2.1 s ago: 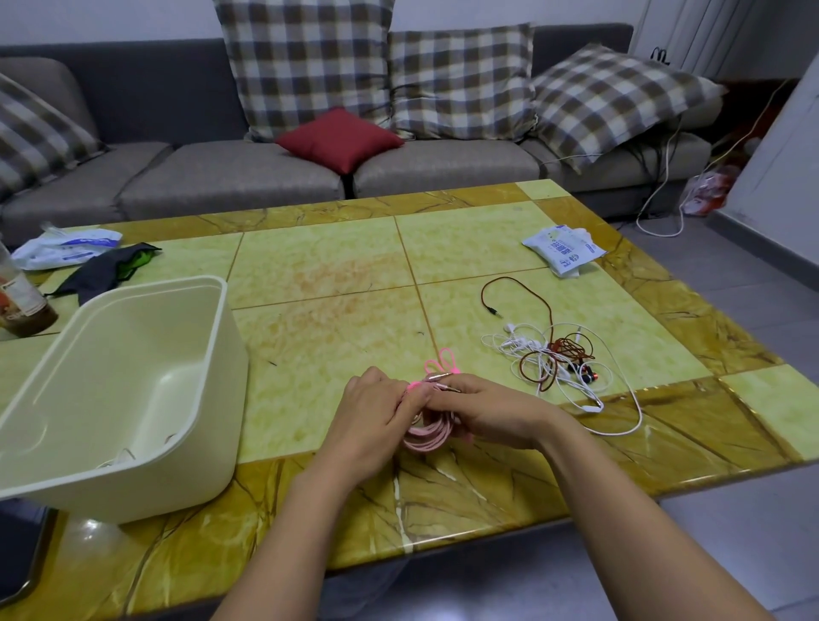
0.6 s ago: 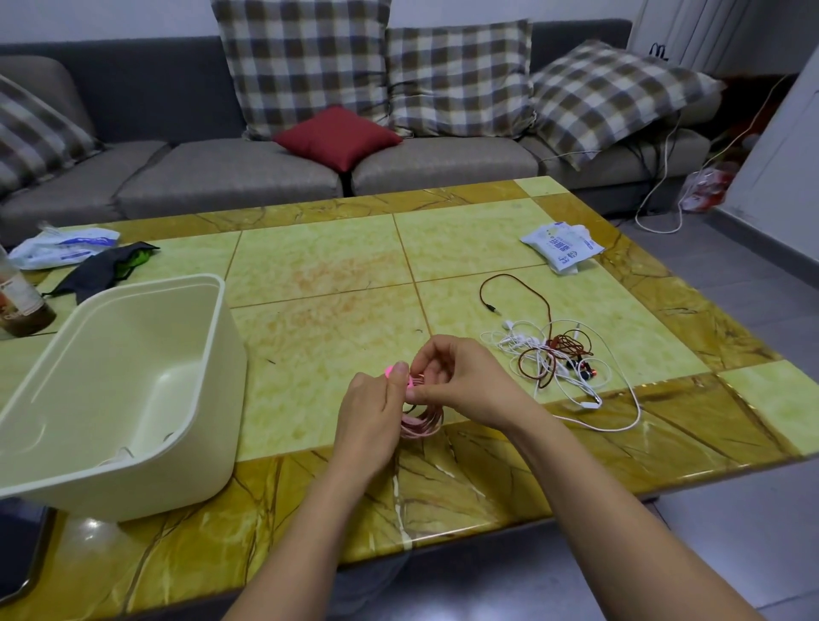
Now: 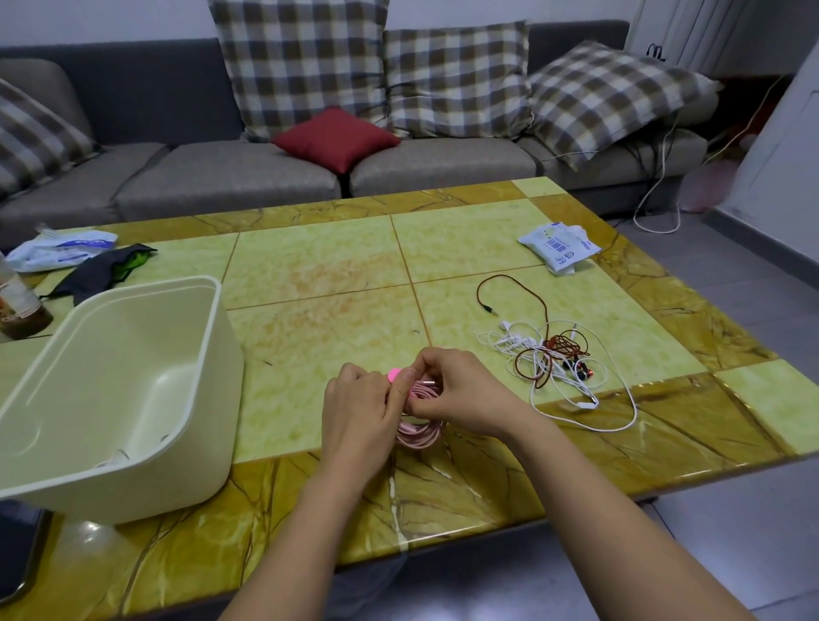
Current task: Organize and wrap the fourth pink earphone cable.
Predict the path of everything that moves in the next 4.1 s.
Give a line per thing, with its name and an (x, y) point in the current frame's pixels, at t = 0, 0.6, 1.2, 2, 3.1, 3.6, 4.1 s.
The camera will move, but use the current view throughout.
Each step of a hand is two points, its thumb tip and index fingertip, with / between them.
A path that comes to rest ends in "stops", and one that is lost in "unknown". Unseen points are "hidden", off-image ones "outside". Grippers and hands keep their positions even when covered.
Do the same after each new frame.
coiled pink earphones with pink tie: (418, 420) (420, 416) (431, 417) (431, 423) (423, 424) (422, 436) (423, 445)
left hand: (410, 369)/(395, 409) (413, 371)/(412, 398) (437, 384)/(424, 411) (440, 390)/(423, 420) (440, 392)/(428, 414) (447, 404)/(422, 427) (451, 415)/(417, 438)
right hand: (408, 404)/(411, 388) (408, 395)/(411, 392) (436, 374)/(433, 364) (426, 368)/(418, 365) (423, 375)/(421, 370) (441, 392)/(427, 389) (442, 412)/(429, 403)

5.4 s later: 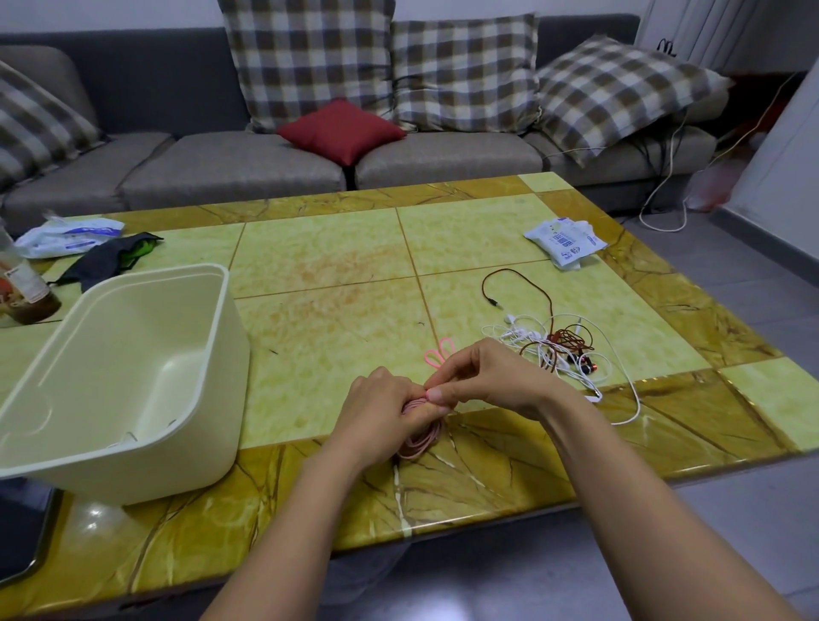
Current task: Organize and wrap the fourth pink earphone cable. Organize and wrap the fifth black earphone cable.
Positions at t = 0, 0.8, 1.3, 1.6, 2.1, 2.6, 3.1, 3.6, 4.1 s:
coiled pink earphones with pink tie: (420, 433) (402, 415) (276, 372) (170, 349) (189, 372) stops
pink silicone cable tie: (440, 355) (440, 355) (440, 355) (440, 355) (447, 364) (453, 374) (378, 314) stops
red and black earphones: (564, 344) (564, 344) (564, 344) (564, 344) (564, 344) (564, 344) (542, 329) (548, 346) (562, 329)
white earphones: (563, 364) (563, 364) (563, 364) (563, 364) (563, 364) (563, 364) (522, 337) (528, 345) (564, 393)
left hand: (450, 398)/(422, 423) (414, 382)/(403, 384) (268, 323)/(265, 335) (153, 336)/(151, 320) (291, 330)/(306, 333) (451, 379)/(467, 352) (413, 344)/(414, 327) (491, 356)/(496, 347) (518, 334)/(528, 322)
right hand: (429, 396)/(428, 393) (396, 365)/(399, 375) (321, 353)/(294, 352) (196, 402)/(174, 369) (350, 373)/(333, 371) (469, 377)/(455, 373) (536, 340)/(528, 327) (523, 360)/(538, 329) (594, 362)/(567, 366)

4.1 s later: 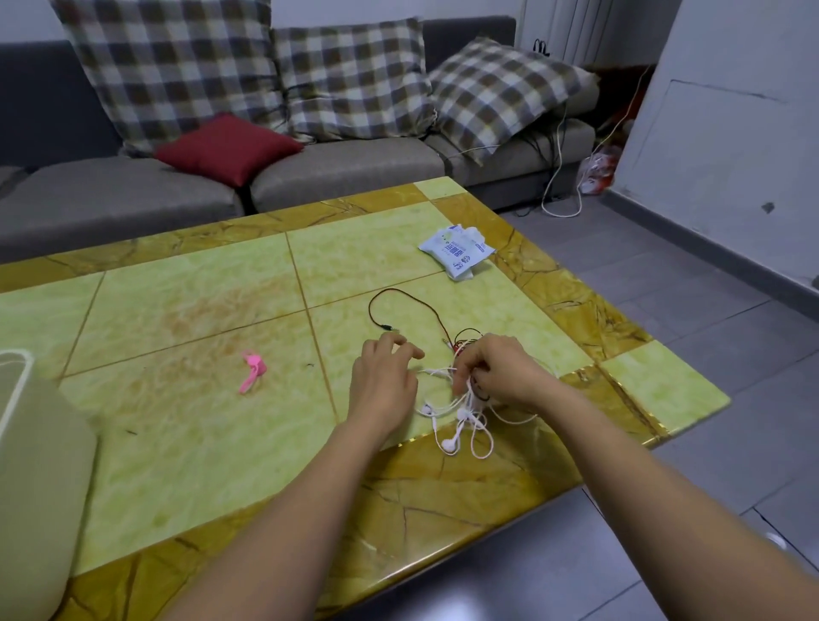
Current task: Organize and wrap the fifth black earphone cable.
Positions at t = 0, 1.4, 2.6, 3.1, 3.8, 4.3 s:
red and black earphones: (458, 346) (428, 343) (400, 373) (378, 388) (379, 398) (384, 398)
white earphones: (463, 415) (479, 361) (436, 375) (464, 392) (464, 391) (464, 400)
left hand: (408, 363)/(419, 347) (390, 342)/(392, 347) (338, 388)/(342, 393) (347, 382)/(354, 386) (326, 414)/(333, 369) (372, 410)/(370, 394)
right hand: (485, 380)/(456, 391) (415, 355)/(399, 332) (451, 373)/(431, 356) (366, 401)/(355, 379) (375, 401)/(363, 399) (392, 422)/(374, 387)

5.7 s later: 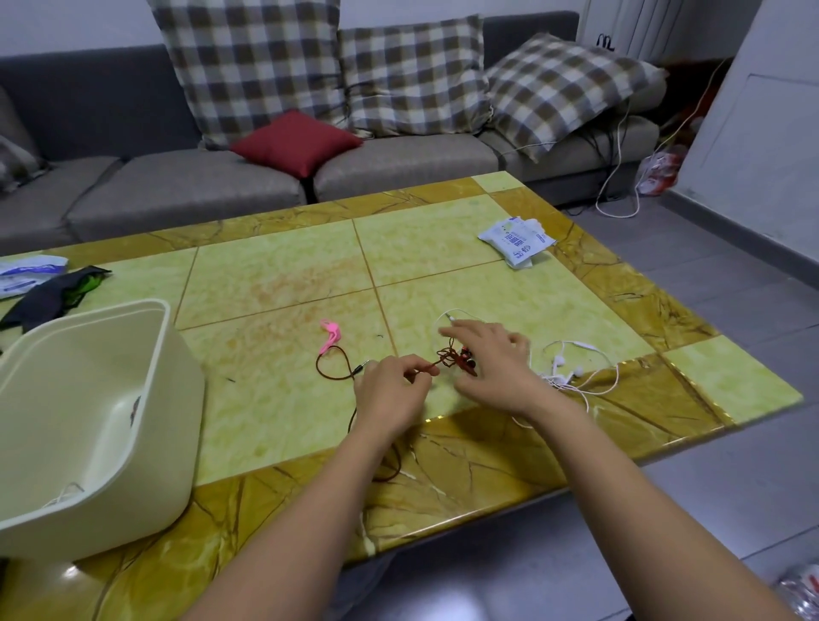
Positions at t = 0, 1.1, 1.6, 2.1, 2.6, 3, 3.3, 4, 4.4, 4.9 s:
red and black earphones: (450, 359) (450, 367) (440, 377) (433, 380) (400, 396) (380, 417) (400, 415) (410, 427) (400, 435) (362, 475)
left hand: (422, 367)/(439, 363) (428, 373)/(421, 378) (423, 366)/(424, 373) (417, 386)/(428, 380) (383, 400)/(397, 395) (361, 407)/(380, 422) (375, 400)/(379, 410) (375, 423)/(382, 423) (348, 433)/(376, 438) (359, 424)/(373, 427)
right hand: (453, 373)/(439, 329) (447, 368)/(436, 364) (442, 372)/(433, 363) (426, 392)/(415, 370) (416, 381)/(403, 370) (400, 419)/(377, 400) (408, 399)/(402, 408) (418, 387)/(423, 408) (405, 412)/(397, 403) (389, 444)/(376, 425)

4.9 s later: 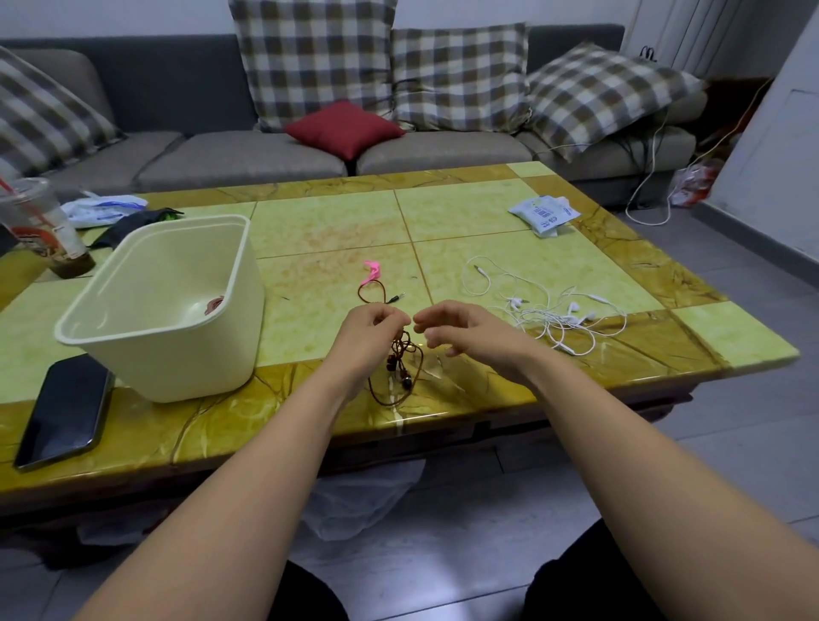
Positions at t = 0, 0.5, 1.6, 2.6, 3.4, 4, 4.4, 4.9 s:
red and black earphones: (399, 356) (428, 319) (431, 325) (430, 329) (436, 317) (431, 326) (432, 331) (448, 337)
left hand: (401, 312)/(412, 320) (396, 306)/(406, 313) (407, 311)/(421, 319) (421, 319)/(430, 324) (410, 307)/(441, 306) (423, 329)/(429, 293) (427, 336)/(432, 296) (432, 337)/(446, 294)
right hand: (423, 334)/(413, 322) (443, 316)/(438, 322) (454, 327)/(434, 307) (439, 328)/(429, 315) (455, 308)/(445, 301) (450, 315)/(443, 298) (432, 325)/(434, 338) (456, 302)/(447, 318)

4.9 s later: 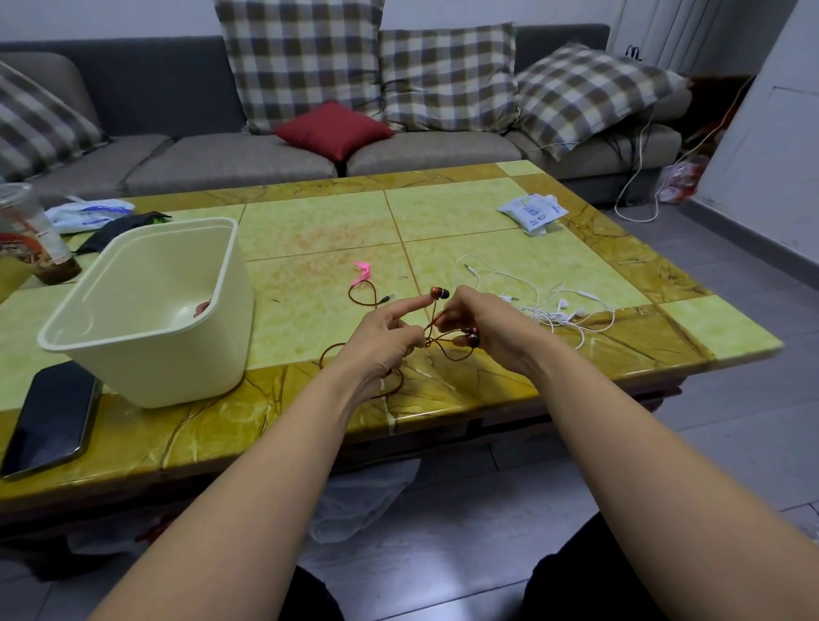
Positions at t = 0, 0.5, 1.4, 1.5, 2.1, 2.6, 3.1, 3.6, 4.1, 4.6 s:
red and black earphones: (438, 335) (438, 336) (434, 339) (436, 339) (443, 314) (436, 332) (451, 328) (417, 327) (381, 301) (385, 316)
left hand: (422, 336)/(435, 293) (423, 339)/(432, 340) (432, 332)/(435, 334) (429, 332)/(433, 338) (412, 332)/(423, 343) (414, 343)/(426, 346) (439, 326)/(446, 356) (376, 317)/(382, 337) (348, 292)/(360, 300) (327, 305)/(345, 308)
right hand: (445, 301)/(436, 317) (444, 287)/(451, 307) (464, 273)/(462, 291) (451, 281)/(459, 297) (481, 280)/(461, 268) (460, 309)/(455, 320) (471, 267)/(453, 277) (454, 312)/(452, 322) (406, 313)/(402, 336) (447, 330)/(442, 329)

